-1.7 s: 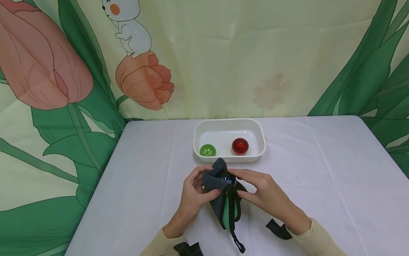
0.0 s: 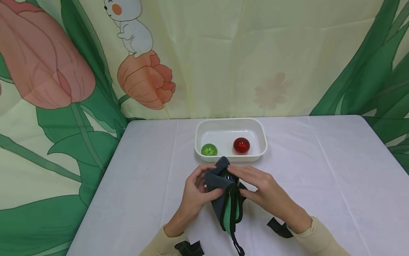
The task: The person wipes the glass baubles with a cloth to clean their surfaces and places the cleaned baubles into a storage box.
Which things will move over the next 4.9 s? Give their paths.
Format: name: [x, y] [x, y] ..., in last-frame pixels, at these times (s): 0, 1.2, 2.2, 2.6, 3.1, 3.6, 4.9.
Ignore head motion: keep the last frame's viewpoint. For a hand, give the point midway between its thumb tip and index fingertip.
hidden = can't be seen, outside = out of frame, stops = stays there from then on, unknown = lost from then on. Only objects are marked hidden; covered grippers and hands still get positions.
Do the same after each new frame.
blue glass bauble: [228, 177] hidden hidden [228, 177] [229, 178] [229, 175] [236, 147]
gray and green cloth: [224, 196] [223, 194] [223, 194] [224, 195] [224, 196] [222, 190] [213, 190]
left hand: [222, 179] [220, 177] [220, 177] [221, 178] [221, 178] [216, 174] [206, 176]
right hand: [236, 182] [234, 184] [233, 184] [236, 180] [234, 182] [233, 177] [239, 149]

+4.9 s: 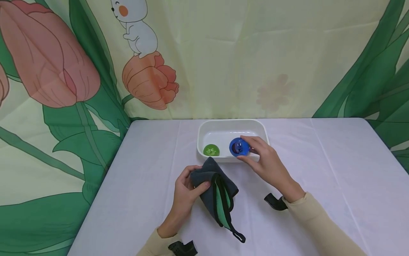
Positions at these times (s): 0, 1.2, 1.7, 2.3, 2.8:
blue glass bauble: [239, 147] [235, 144] [232, 148] stops
gray and green cloth: [215, 190] [214, 192] [212, 191] [218, 181] [219, 186]
right hand: [241, 149] [236, 144] [233, 149] stops

